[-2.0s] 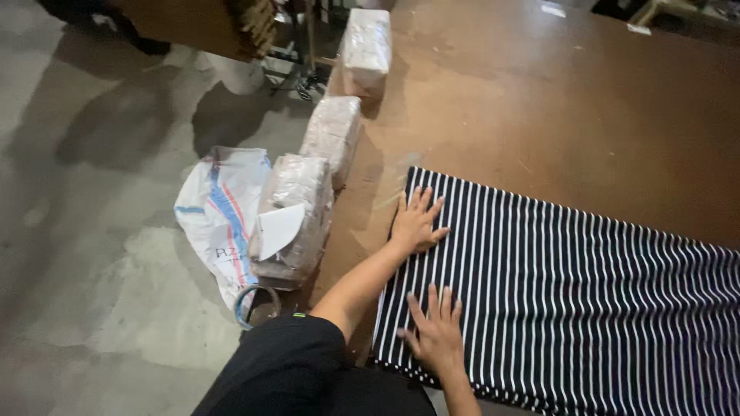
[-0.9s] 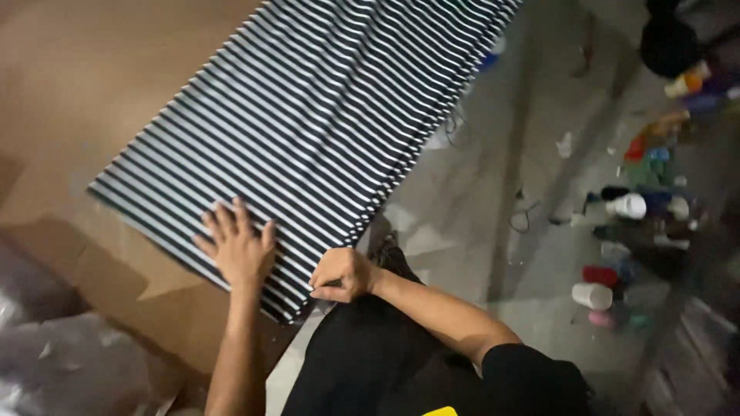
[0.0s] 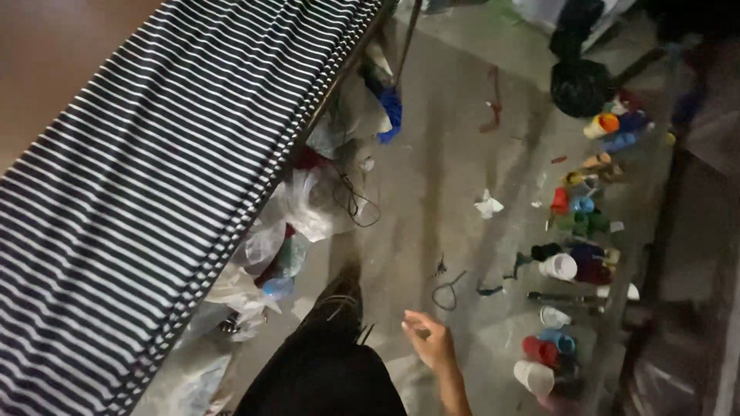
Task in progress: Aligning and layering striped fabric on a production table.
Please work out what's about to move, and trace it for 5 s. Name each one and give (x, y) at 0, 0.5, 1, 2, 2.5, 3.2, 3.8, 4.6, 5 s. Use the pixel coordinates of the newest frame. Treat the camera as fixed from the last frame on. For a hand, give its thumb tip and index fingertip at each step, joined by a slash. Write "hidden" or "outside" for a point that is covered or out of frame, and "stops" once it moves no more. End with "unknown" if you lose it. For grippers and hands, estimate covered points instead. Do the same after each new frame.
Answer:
black and white striped fabric: (179, 144) (179, 144) (179, 144) (326, 149) (350, 140) (338, 65) (346, 82) (344, 89) (340, 72)
right hand: (402, 328)/(405, 317) (475, 249)/(471, 247) (554, 219)/(555, 222) outside outside outside outside outside outside

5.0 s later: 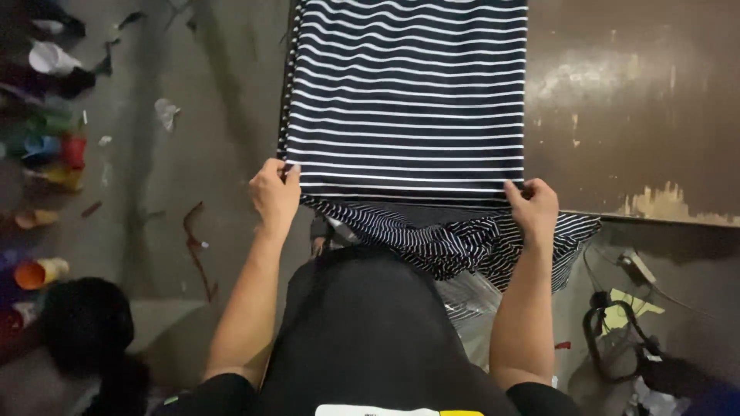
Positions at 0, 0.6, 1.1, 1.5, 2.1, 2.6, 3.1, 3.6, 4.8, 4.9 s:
black and white striped fabric: (407, 98) (381, 96) (388, 85) (393, 66) (403, 24) outside (396, 2) (395, 7) (395, 50) (392, 50)
left hand: (294, 164)/(284, 167) (275, 154)/(277, 133) (328, 146)/(301, 107) (334, 114)/(314, 79) (310, 41)/(293, 24) outside outside outside (285, 91)/(276, 88) (285, 90)/(275, 86)
right hand: (505, 184)/(518, 193) (478, 167)/(511, 146) (446, 150)/(478, 118) (437, 114)/(469, 80) (480, 41)/(499, 36) outside outside (488, 5)/(513, 7) (495, 75)/(516, 72) (486, 78)/(506, 82)

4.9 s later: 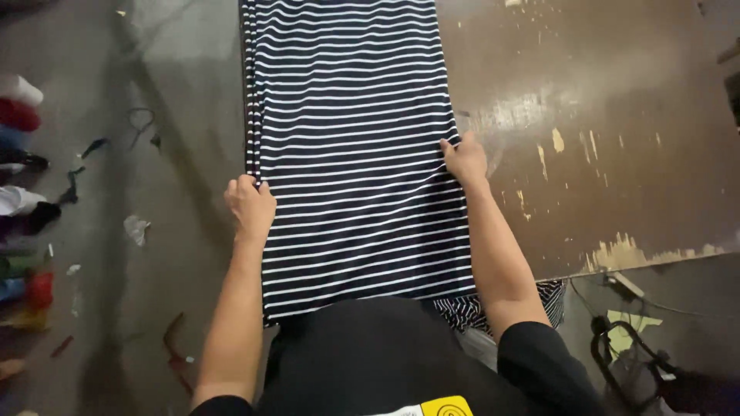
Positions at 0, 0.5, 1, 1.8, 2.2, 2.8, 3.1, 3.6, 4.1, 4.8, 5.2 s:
black and white striped fabric: (356, 133) (348, 147) (347, 163) (364, 172) (364, 174) (369, 174) (365, 173) (351, 180) (352, 168) (355, 128) (350, 127)
left hand: (264, 183)/(254, 181) (271, 236)/(243, 214) (250, 251)/(241, 249) (269, 238)/(257, 233) (266, 238)/(252, 231) (267, 239)/(259, 239) (263, 235)/(257, 239) (240, 244)/(236, 245) (263, 246)/(247, 233) (290, 209)/(265, 182) (291, 205)/(265, 178)
right hand: (444, 141)/(462, 142) (445, 203)/(468, 195) (454, 209)/(469, 203) (466, 203)/(479, 191) (472, 203)/(482, 192) (468, 211)/(488, 199) (462, 212)/(483, 204) (449, 214)/(462, 202) (448, 220)/(464, 200) (454, 174)/(475, 156) (404, 179)/(426, 149)

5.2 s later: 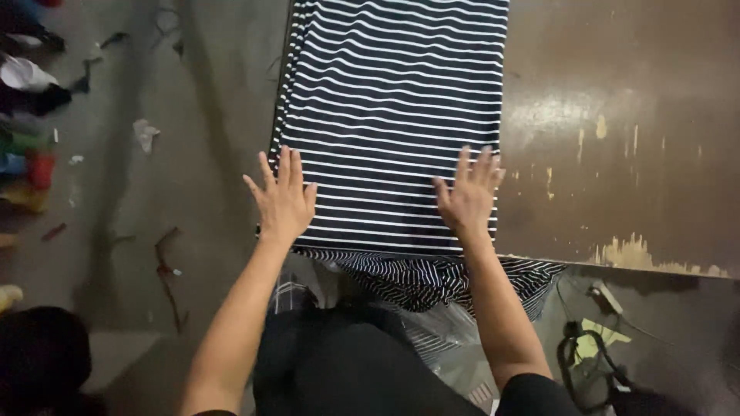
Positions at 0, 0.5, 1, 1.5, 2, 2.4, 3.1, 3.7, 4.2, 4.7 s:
black and white striped fabric: (391, 116) (472, 75) (472, 75) (472, 75) outside outside outside outside stops
left hand: (315, 186)/(294, 154) (229, 203)/(237, 190) (82, 75)/(88, 70) outside outside outside outside outside outside outside
right hand: (436, 181)/(465, 153) (448, 152)/(467, 130) (330, 36)/(335, 41) outside outside outside outside outside outside outside

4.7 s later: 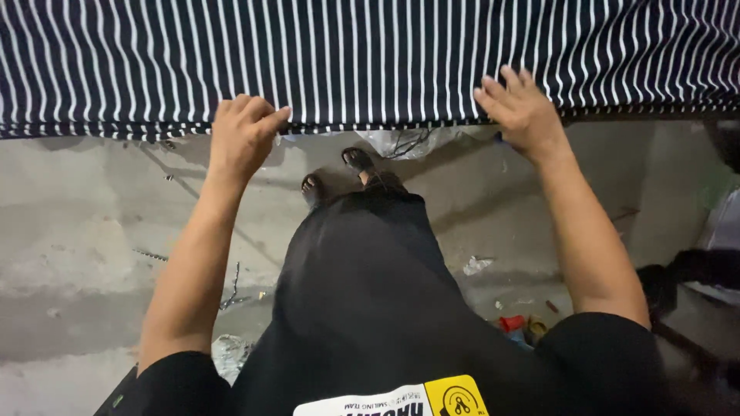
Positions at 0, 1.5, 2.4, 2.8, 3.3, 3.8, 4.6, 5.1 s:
black and white striped fabric: (376, 58) (312, 66) (455, 97) (466, 109) (442, 98) (388, 52) (284, 123) (304, 141)
left hand: (270, 116)/(285, 113) (126, 97)/(81, 59) outside outside outside (238, 127)/(198, 75) (196, 152)/(142, 147) (231, 158)/(179, 154)
right hand: (498, 101)/(479, 89) (282, 132)/(296, 71) (255, 195)/(259, 144) (274, 196)/(283, 147) (292, 201)/(300, 156) (290, 189)/(293, 140) outside (192, 110)/(149, 70)

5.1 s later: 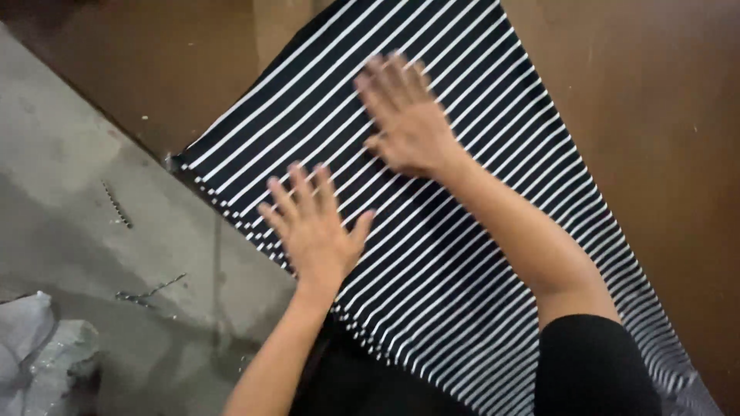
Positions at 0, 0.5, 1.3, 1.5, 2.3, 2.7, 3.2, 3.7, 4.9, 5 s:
black and white striped fabric: (468, 272) (462, 291) (501, 309) (509, 291) (499, 262) (518, 293) (528, 282) (507, 255) (487, 273) (488, 273)
left hand: (370, 212)/(323, 167) (315, 200)/(258, 173) (336, 227)/(277, 200) (339, 238)/(277, 204) (425, 290)/(380, 252) (421, 270)/(377, 232) (429, 274)/(385, 241) (440, 255)/(408, 215) (387, 253)/(340, 234) (382, 253)/(341, 235)
right hand: (366, 139)/(365, 77) (323, 121)/(308, 55) (384, 233)/(371, 166) (453, 175)/(471, 99) (511, 112)/(547, 49) (432, 240)/(431, 182) (537, 140)/(571, 84) (559, 72)/(584, 80) (557, 70)/(587, 35) (519, 98)/(544, 51)

